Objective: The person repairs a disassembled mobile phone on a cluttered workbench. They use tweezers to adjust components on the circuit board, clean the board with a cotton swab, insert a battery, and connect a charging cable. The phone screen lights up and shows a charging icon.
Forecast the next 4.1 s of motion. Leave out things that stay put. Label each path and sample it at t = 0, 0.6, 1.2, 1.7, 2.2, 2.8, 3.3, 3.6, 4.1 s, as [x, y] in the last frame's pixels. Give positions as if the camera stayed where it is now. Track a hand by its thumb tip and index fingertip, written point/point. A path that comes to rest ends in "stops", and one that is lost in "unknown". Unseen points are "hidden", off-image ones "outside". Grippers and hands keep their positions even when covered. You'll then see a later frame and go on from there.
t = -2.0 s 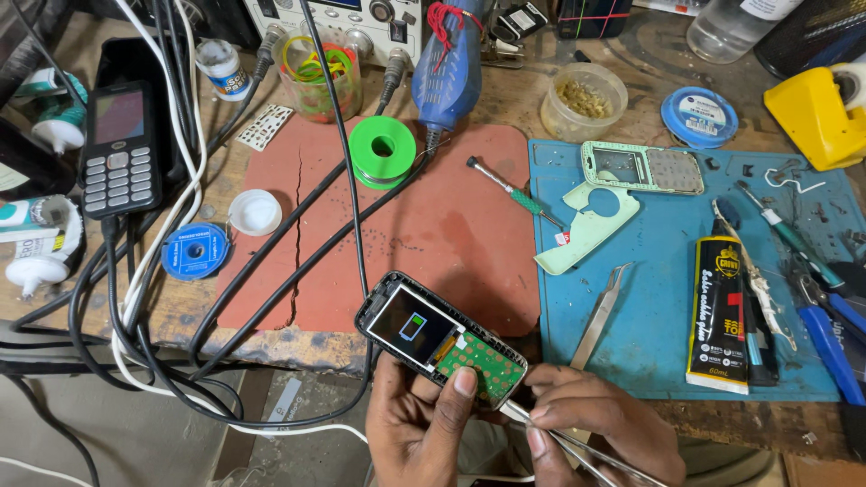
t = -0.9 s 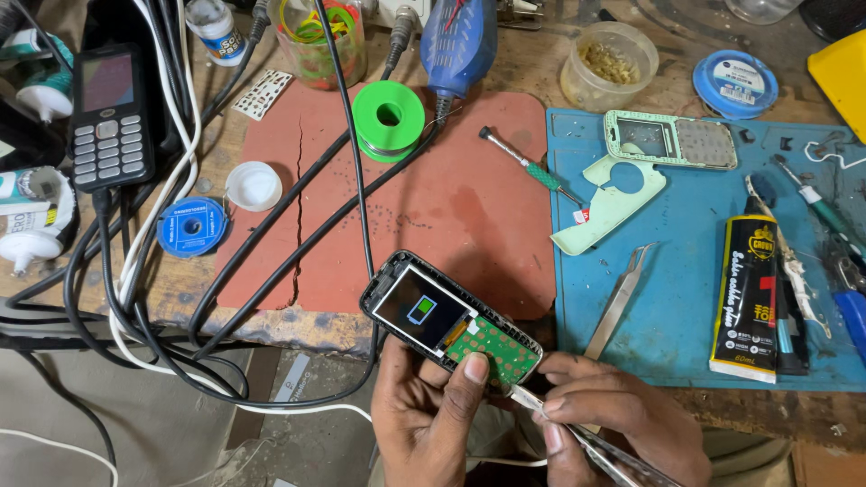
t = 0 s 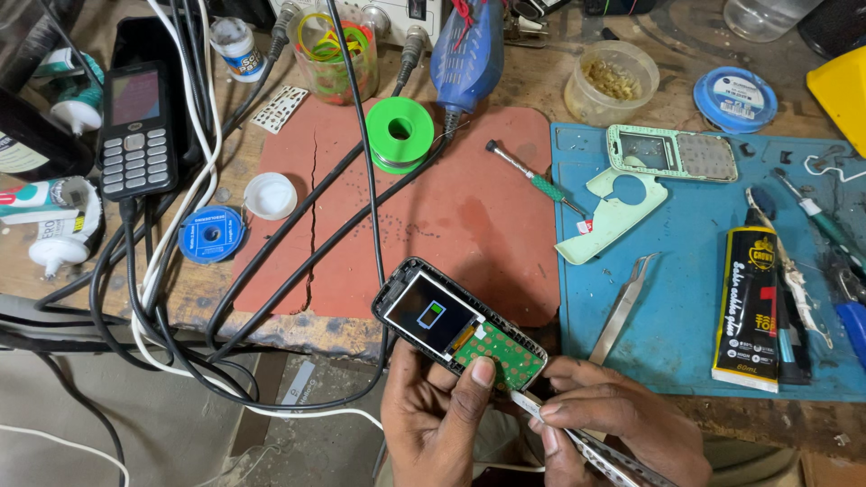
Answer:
long perforated metal tweezers: [590, 446] [597, 445] [589, 448] [589, 447] [589, 444] [590, 445] [587, 444] [591, 447] [611, 439]
right hand: [545, 403]/[552, 404] [547, 408]/[555, 401] [546, 411]/[552, 403] [551, 408]/[554, 403] [553, 415]/[557, 401] [554, 417]/[557, 402] [552, 411]/[556, 402] [553, 412]/[556, 408] [577, 415]/[588, 400]

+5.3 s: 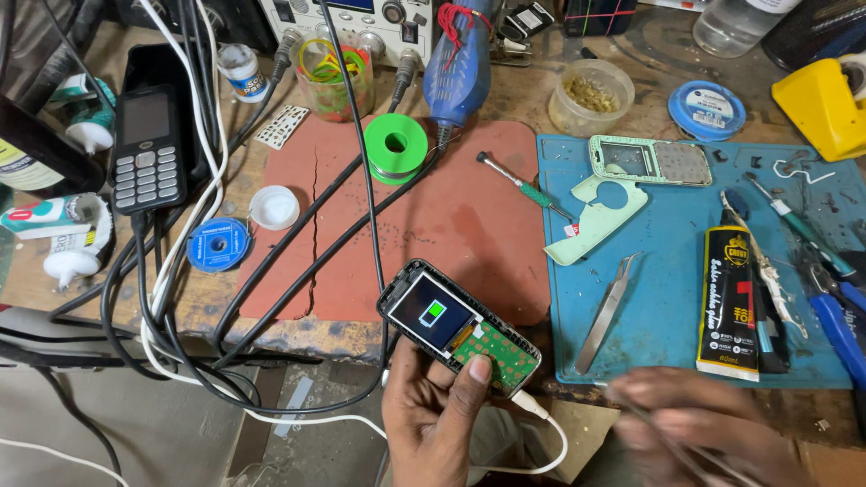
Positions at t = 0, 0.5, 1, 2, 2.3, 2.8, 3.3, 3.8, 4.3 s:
long perforated metal tweezers: [683, 442] [586, 435] [580, 440] [580, 441] [582, 435] [577, 439] [583, 437] [585, 442] [592, 444]
right hand: [624, 422]/[654, 406] [540, 412]/[554, 403] [534, 411]/[549, 401] [533, 414]/[547, 403] [534, 414]/[548, 401] stops

